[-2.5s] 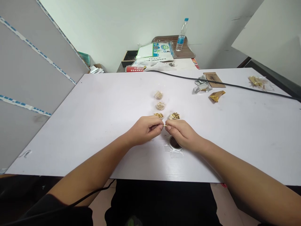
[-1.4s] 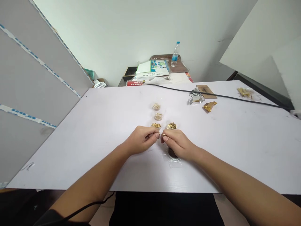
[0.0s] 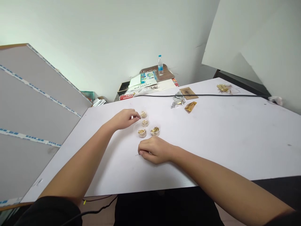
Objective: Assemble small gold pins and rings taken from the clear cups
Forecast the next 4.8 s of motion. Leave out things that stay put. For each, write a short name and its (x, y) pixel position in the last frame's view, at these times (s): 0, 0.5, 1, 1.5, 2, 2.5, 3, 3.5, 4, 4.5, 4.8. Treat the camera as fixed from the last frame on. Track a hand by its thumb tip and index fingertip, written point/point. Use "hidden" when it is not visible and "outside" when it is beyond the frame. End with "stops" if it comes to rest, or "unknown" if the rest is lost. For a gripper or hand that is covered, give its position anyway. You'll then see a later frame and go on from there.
left hand: (139, 118)/(141, 119) (138, 132)/(142, 133) (138, 130)/(141, 133) (142, 129)/(145, 131) (140, 125)/(142, 124) (127, 128)/(126, 130) (130, 126)/(130, 130) (133, 128)/(133, 132) (129, 130)/(133, 135) (139, 137)/(140, 142) (138, 137)/(140, 140)
right hand: (143, 153)/(144, 156) (140, 157)/(143, 160) (157, 121)/(153, 124) (154, 124)/(155, 129) (153, 128)/(156, 133) (155, 131)/(159, 137) (163, 138)/(161, 141) (154, 133)/(156, 135) (146, 133)/(149, 136) (142, 139)/(143, 145) (142, 138)/(142, 142)

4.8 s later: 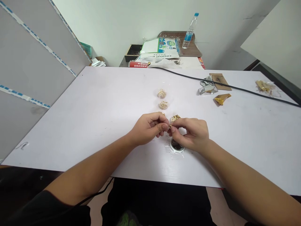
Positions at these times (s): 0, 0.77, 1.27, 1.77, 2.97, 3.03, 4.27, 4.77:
left hand: (173, 125)/(166, 127) (169, 121)/(164, 126) (168, 121)/(163, 126) (159, 121)/(160, 126) (160, 122)/(161, 131) (160, 122)/(162, 131) (163, 124)/(162, 131) (163, 121)/(161, 125)

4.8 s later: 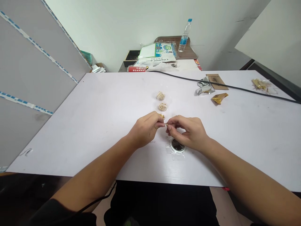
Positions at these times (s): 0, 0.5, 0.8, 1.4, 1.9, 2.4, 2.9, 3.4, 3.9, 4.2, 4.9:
left hand: (162, 122)/(161, 126) (166, 121)/(163, 129) (167, 122)/(164, 132) (167, 125)/(164, 132) (169, 127)/(163, 132) (167, 126)/(161, 130) (164, 126)/(160, 130) (165, 128)/(159, 132) (163, 125)/(160, 130) (164, 124)/(162, 128) (162, 122)/(160, 126)
right hand: (169, 126)/(169, 128) (170, 126)/(169, 127) (170, 125)/(170, 128) (170, 127)/(169, 129) (171, 127)/(168, 130) (171, 127)/(167, 129) (170, 127)/(166, 129) (168, 128)/(166, 132) (164, 127)/(164, 130) (164, 125)/(164, 128) (165, 122)/(166, 126)

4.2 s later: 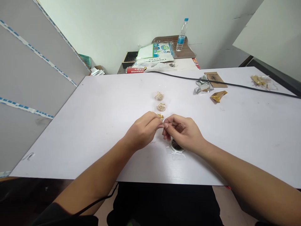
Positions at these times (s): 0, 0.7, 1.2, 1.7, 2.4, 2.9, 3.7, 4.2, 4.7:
small gold pin: (164, 125) (164, 123) (164, 123) (164, 123) (163, 125) (163, 125) (162, 124) (166, 131) (166, 133)
left hand: (163, 124)/(161, 128) (161, 122)/(159, 126) (164, 122)/(160, 129) (164, 124)/(161, 129) (160, 125)/(160, 130) (159, 126)/(159, 133) (159, 123)/(159, 127) (165, 132)/(160, 135) (165, 133)/(162, 137)
right hand: (163, 125)/(163, 128) (164, 122)/(165, 126) (165, 121)/(166, 125) (165, 122)/(165, 125) (168, 126)/(166, 129) (167, 126)/(164, 130) (166, 125)/(164, 130) (166, 130)/(168, 144) (166, 132)/(170, 145)

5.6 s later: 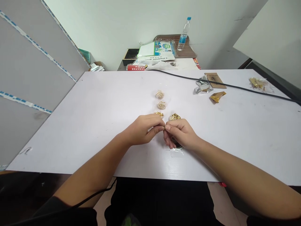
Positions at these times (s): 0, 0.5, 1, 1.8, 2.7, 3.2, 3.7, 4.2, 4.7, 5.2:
small gold pin: (165, 127) (165, 126) (166, 129) (167, 128) (167, 121) hidden hidden hidden hidden hidden
left hand: (164, 128)/(161, 132) (162, 128)/(159, 132) (164, 130)/(157, 135) (166, 130)/(160, 135) (166, 124)/(163, 132) (167, 107)/(164, 113) (162, 100)/(163, 102) (162, 99)/(162, 102) (164, 100)/(163, 101) (166, 95)/(163, 96)
right hand: (163, 126)/(167, 139) (164, 125)/(167, 137) (167, 130)/(168, 142) (168, 128)/(174, 141) (170, 122)/(167, 122) (181, 111)/(178, 115) (161, 135)/(159, 136) (161, 131)/(160, 132) stops

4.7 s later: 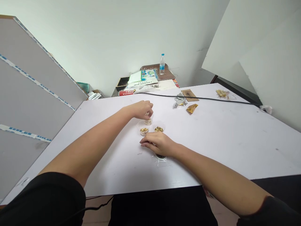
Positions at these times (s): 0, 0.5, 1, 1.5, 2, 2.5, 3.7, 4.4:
left hand: (147, 118)/(147, 119) (147, 114)/(145, 115) (138, 120)/(135, 126) (142, 130)/(142, 138) (143, 131)/(144, 138) (143, 130)/(144, 138) (145, 133)/(145, 139) (145, 134)/(145, 139)
right hand: (142, 145)/(142, 146) (142, 144)/(142, 146) (146, 133)/(146, 133) (147, 134)/(145, 133) (147, 134)/(146, 132) (147, 134)/(146, 133) (150, 133)/(150, 136) (151, 134)/(150, 137)

